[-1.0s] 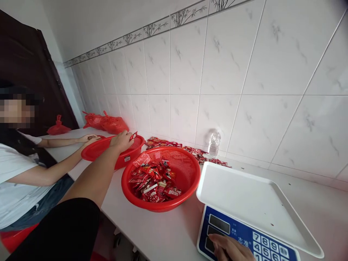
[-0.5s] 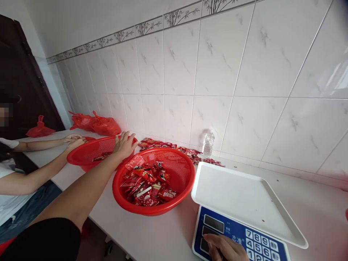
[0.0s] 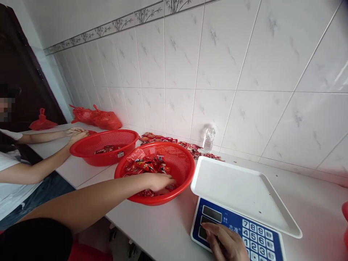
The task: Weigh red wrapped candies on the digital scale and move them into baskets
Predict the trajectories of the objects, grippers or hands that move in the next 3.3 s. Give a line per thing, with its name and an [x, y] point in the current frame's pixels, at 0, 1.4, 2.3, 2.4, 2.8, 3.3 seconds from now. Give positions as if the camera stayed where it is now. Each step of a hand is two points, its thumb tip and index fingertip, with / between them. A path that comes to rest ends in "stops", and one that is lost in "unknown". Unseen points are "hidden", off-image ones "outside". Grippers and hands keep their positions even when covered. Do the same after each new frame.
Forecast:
large red packet with yellow print: hidden [178, 164] [224, 179] stops
left hand: [169, 196]/[178, 191] [173, 171]/[180, 164] [196, 155]/[194, 152] [184, 159]/[181, 154] unknown

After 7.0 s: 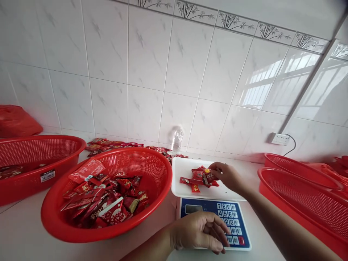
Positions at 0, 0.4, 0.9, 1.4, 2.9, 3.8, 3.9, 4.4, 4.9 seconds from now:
red candy with white dotted ends: [213, 173] [217, 160] [192, 144] [190, 146] [200, 152] [200, 152] [203, 155] [206, 159] [206, 158]
large red packet with yellow print: [209, 176] [209, 176] [209, 176] [210, 175] [219, 154] [233, 155] [236, 154] [237, 162] [240, 162]
left hand: [228, 259]/[230, 238] [215, 168]/[213, 160] [193, 140]/[197, 138] [191, 140]/[193, 139] [208, 153]/[206, 150] [213, 154]/[211, 148] [217, 156]/[215, 152] [220, 158]/[218, 162] [219, 158]/[218, 164]
right hand: [213, 170]/[210, 171] [221, 156]/[217, 154] [214, 164]/[208, 159] [216, 181]/[205, 176] [224, 156]/[221, 159] [226, 159]/[219, 158] [230, 158]/[222, 155] [229, 163]/[223, 165] [232, 161]/[227, 163]

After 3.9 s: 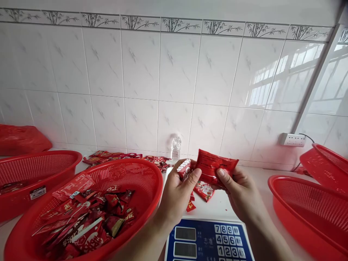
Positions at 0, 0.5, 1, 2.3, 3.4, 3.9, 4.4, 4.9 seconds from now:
red candy with white dotted ends: [185, 169] [188, 174] [187, 173] [185, 171] [144, 163] [183, 173] [152, 173] [128, 176]
large red packet with yellow print: [215, 170] [210, 182] [210, 184] [209, 181] [160, 153] [178, 180] [187, 199] [181, 201]
red packet with white picture: [204, 191] hidden hidden hidden [201, 189] [198, 199] hidden hidden
left hand: [200, 170]/[200, 164] [203, 173]/[202, 177] [202, 172]/[201, 180] [199, 170]/[198, 173] [155, 152]/[164, 147] [196, 168]/[200, 173] [162, 161]/[171, 162] [142, 159]/[153, 161]
right hand: [218, 171]/[211, 167] [215, 178]/[210, 180] [219, 176]/[215, 178] [222, 168]/[218, 178] [199, 185]/[196, 179] [216, 178]/[202, 164] [205, 216]/[197, 192] [173, 199]/[172, 196]

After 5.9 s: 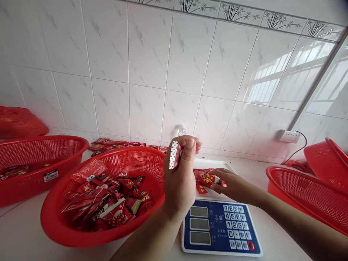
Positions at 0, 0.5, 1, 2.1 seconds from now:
large red packet with yellow print: [210, 179] [212, 182] [211, 182] [222, 174]
left hand: [190, 142]/[198, 149] [198, 143]/[206, 148] [196, 143]/[205, 149] [199, 145]/[206, 152]
right hand: [212, 186]/[207, 174] [220, 193]/[211, 182] [217, 188]/[211, 178] [186, 182]/[185, 175]

